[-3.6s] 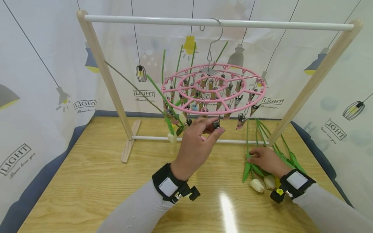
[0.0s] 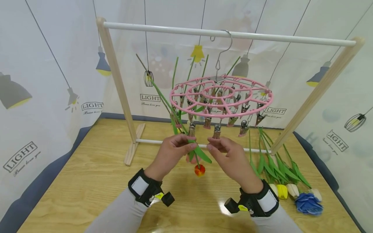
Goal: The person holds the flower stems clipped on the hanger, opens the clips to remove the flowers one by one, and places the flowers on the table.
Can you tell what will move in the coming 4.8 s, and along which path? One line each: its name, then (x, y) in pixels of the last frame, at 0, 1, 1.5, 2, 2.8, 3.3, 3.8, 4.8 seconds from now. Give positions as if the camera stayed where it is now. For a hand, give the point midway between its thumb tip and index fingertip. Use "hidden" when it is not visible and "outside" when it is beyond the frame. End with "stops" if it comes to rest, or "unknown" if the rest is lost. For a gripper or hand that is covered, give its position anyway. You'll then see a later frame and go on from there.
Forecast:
orange-red tulip: (185, 131) (193, 133) (197, 131) (200, 131) (201, 132) (202, 131) (199, 129) (129, 113)
left hand: (196, 141) (204, 148) (207, 150) (207, 150) (208, 151) (207, 151) (205, 149) (138, 125)
right hand: (207, 143) (204, 135) (204, 131) (207, 132) (210, 134) (214, 132) stops

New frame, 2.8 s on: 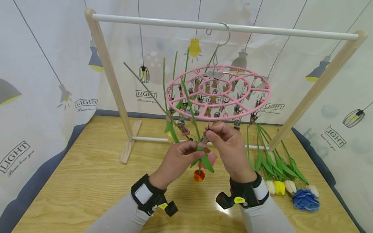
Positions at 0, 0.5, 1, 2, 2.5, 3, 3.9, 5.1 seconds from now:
orange-red tulip: (197, 131) (197, 130) (194, 129) (122, 111) (111, 130) (111, 149) (107, 149) (106, 156)
left hand: (205, 149) (204, 149) (202, 147) (133, 123) (115, 136) (112, 150) (108, 149) (194, 140)
right hand: (207, 132) (211, 130) (211, 128) stops

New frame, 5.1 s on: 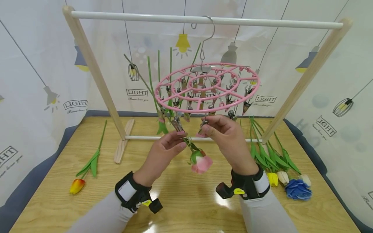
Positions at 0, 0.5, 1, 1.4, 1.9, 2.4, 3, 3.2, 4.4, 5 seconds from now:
pink rose: (171, 122) (172, 124) (171, 124) (171, 121) (174, 121) (180, 121) (184, 120) (185, 120) (182, 124) (172, 120)
left hand: (186, 137) (188, 138) (189, 140) (190, 142) (193, 147) (196, 148) (199, 149) (199, 149) (196, 150) (190, 146)
right hand: (203, 123) (203, 124) (202, 124) (204, 122) (221, 123) (195, 131) (192, 130) (193, 131) (198, 128) (196, 126)

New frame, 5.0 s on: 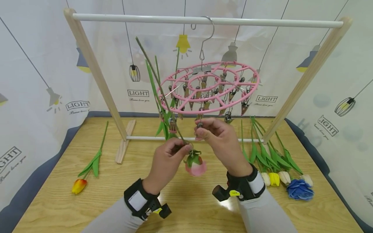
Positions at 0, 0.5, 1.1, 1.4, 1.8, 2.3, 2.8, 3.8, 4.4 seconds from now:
pink rose: (173, 120) (150, 115) (103, 112) (101, 118) (106, 136) (104, 151) (101, 157) (98, 164) (98, 164)
left hand: (191, 146) (170, 140) (127, 136) (117, 138) (114, 147) (110, 158) (107, 163) (125, 138) (172, 135)

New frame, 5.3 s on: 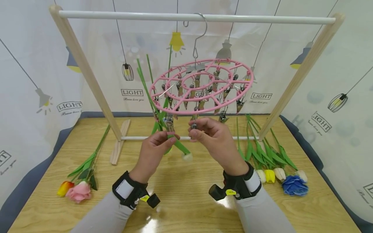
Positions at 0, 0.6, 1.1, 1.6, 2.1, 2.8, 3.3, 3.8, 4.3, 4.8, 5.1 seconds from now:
white tulip: (164, 127) (164, 129) (164, 130) (166, 129) (171, 130) (177, 132) (179, 133) (179, 134) (179, 135) (171, 134) (167, 131)
left hand: (177, 136) (176, 136) (177, 138) (179, 141) (181, 144) (186, 146) (186, 147) (186, 147) (186, 149) (180, 148) (176, 145)
right hand: (190, 128) (196, 123) (201, 123) (202, 126) (181, 127) (181, 128) (184, 130) (185, 131) (186, 132) (185, 127) (184, 126)

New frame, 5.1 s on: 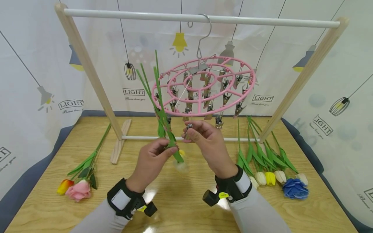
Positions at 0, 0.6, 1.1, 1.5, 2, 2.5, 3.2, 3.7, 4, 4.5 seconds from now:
white tulip: (169, 131) (151, 126) (114, 119) (88, 123) (101, 141) (111, 150) (114, 150) (115, 150) (112, 168) (112, 168)
left hand: (178, 146) (159, 136) (124, 128) (100, 133) (106, 142) (113, 150) (117, 149) (118, 148) (119, 143) (141, 129)

